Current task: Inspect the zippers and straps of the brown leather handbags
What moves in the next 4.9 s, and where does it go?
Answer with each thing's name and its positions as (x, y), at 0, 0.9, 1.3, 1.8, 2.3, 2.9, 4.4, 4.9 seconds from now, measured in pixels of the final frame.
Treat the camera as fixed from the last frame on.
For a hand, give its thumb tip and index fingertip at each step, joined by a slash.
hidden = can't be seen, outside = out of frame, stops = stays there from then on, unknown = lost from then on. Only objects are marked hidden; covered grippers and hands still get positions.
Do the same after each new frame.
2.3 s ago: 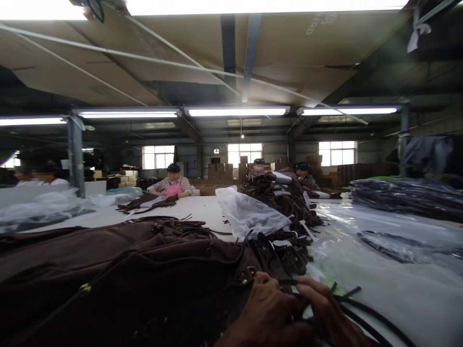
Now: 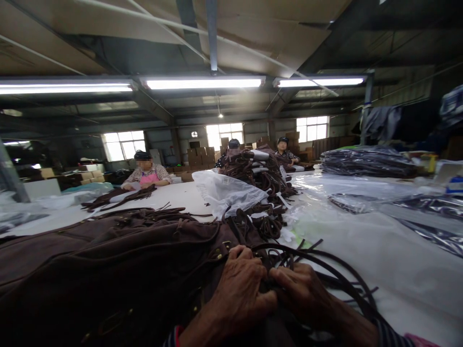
brown leather handbag: (156, 289) (171, 267) (174, 267) (170, 271) (147, 298) (160, 307) outside (190, 335)
left hand: (273, 296)/(261, 292) (269, 293)/(261, 291) (270, 291)/(262, 292) (269, 290)/(263, 292) (274, 294)/(263, 297) (280, 302)/(265, 297) outside outside/(55, 331)
right hand: (280, 284)/(278, 292) (280, 286)/(279, 292) (277, 285)/(279, 291) (276, 287)/(280, 293) (278, 288)/(278, 298) (286, 285)/(278, 288) (263, 300)/(251, 280) (279, 283)/(271, 281)

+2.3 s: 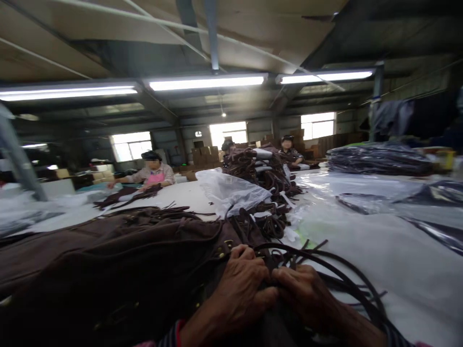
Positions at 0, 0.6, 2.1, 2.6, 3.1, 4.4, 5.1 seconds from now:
brown leather handbag: (159, 289) (171, 298) outside (198, 327) (163, 308) (166, 319) (166, 319)
left hand: (281, 294)/(269, 296) (286, 301)/(272, 296) outside (93, 331)/(81, 313) (107, 321)/(96, 301) unknown
right hand: (285, 288)/(285, 297) (293, 285)/(284, 287) (268, 298)/(257, 278) (286, 283)/(278, 280) (181, 292)/(177, 262) (168, 289)/(163, 282) (59, 342)/(89, 314)

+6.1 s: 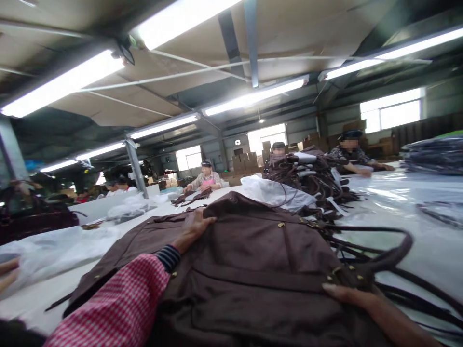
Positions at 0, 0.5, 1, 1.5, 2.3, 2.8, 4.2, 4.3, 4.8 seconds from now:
brown leather handbag: (250, 270) (259, 261) (264, 249) (266, 275) (255, 251) (262, 257) hidden hidden hidden
left hand: (216, 216)/(209, 214) (255, 195)/(256, 183) (256, 223)/(257, 207) (257, 222)/(256, 209) (222, 173)/(230, 178) (320, 200)/(316, 198) unknown
right hand: (327, 286)/(317, 285) (325, 285)/(319, 280) (335, 269)/(330, 268) (363, 241)/(365, 263) (257, 276)/(255, 273) (268, 289)/(265, 290) unknown

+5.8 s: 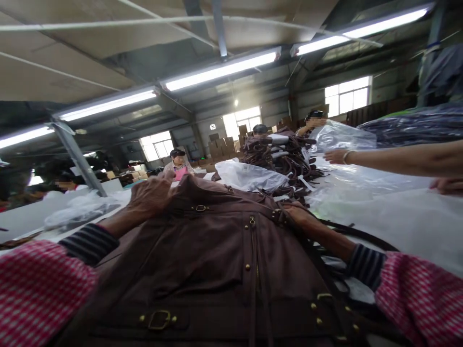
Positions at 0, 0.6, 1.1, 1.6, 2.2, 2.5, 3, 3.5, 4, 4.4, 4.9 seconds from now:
brown leather handbag: (210, 265) (226, 250) (220, 243) (224, 250) (227, 262) (226, 245) (218, 246) (219, 250) (225, 244) (223, 244) (220, 218)
left hand: (183, 183)/(177, 179) (270, 214)/(270, 209) (301, 231)/(302, 217) (272, 194)/(268, 183) (246, 194)/(249, 195) (277, 195)/(270, 201) (274, 199)/(277, 200) (274, 196)/(273, 201) (273, 191)/(278, 190) (292, 245)/(303, 249) (285, 245)/(302, 249)
right hand: (280, 215)/(280, 217) (291, 189)/(289, 191) (288, 192)/(287, 190) (335, 192)/(333, 190) (281, 206)/(276, 203) (281, 203)/(278, 204) (281, 206)/(277, 208) (295, 218)/(293, 223) (334, 278)/(333, 289) (311, 235)/(306, 236) (294, 228)/(294, 231)

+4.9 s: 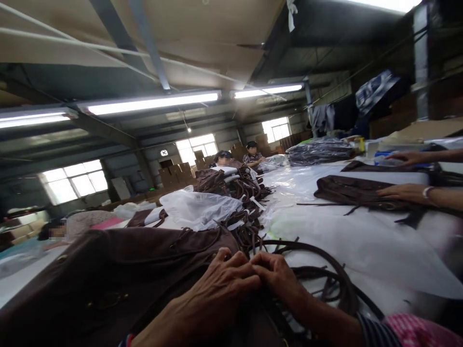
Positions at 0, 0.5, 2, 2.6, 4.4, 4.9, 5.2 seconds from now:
brown leather handbag: (148, 294) (135, 325) (122, 331) outside hidden hidden hidden
left hand: (242, 298)/(260, 297) (261, 312)/(249, 306) (200, 298)/(196, 308) (196, 293)/(194, 305) unknown
right hand: (249, 269)/(250, 273) (244, 289)/(251, 293) (216, 273)/(212, 278) (218, 275)/(216, 282) outside outside unknown

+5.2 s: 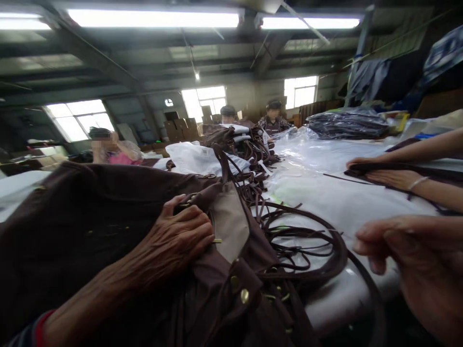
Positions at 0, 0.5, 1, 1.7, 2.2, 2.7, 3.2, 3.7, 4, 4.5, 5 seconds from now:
brown leather handbag: hidden (141, 278) (141, 280) (142, 290) (140, 292) (140, 294) (138, 295) (139, 293) (137, 294) (129, 260) (129, 251)

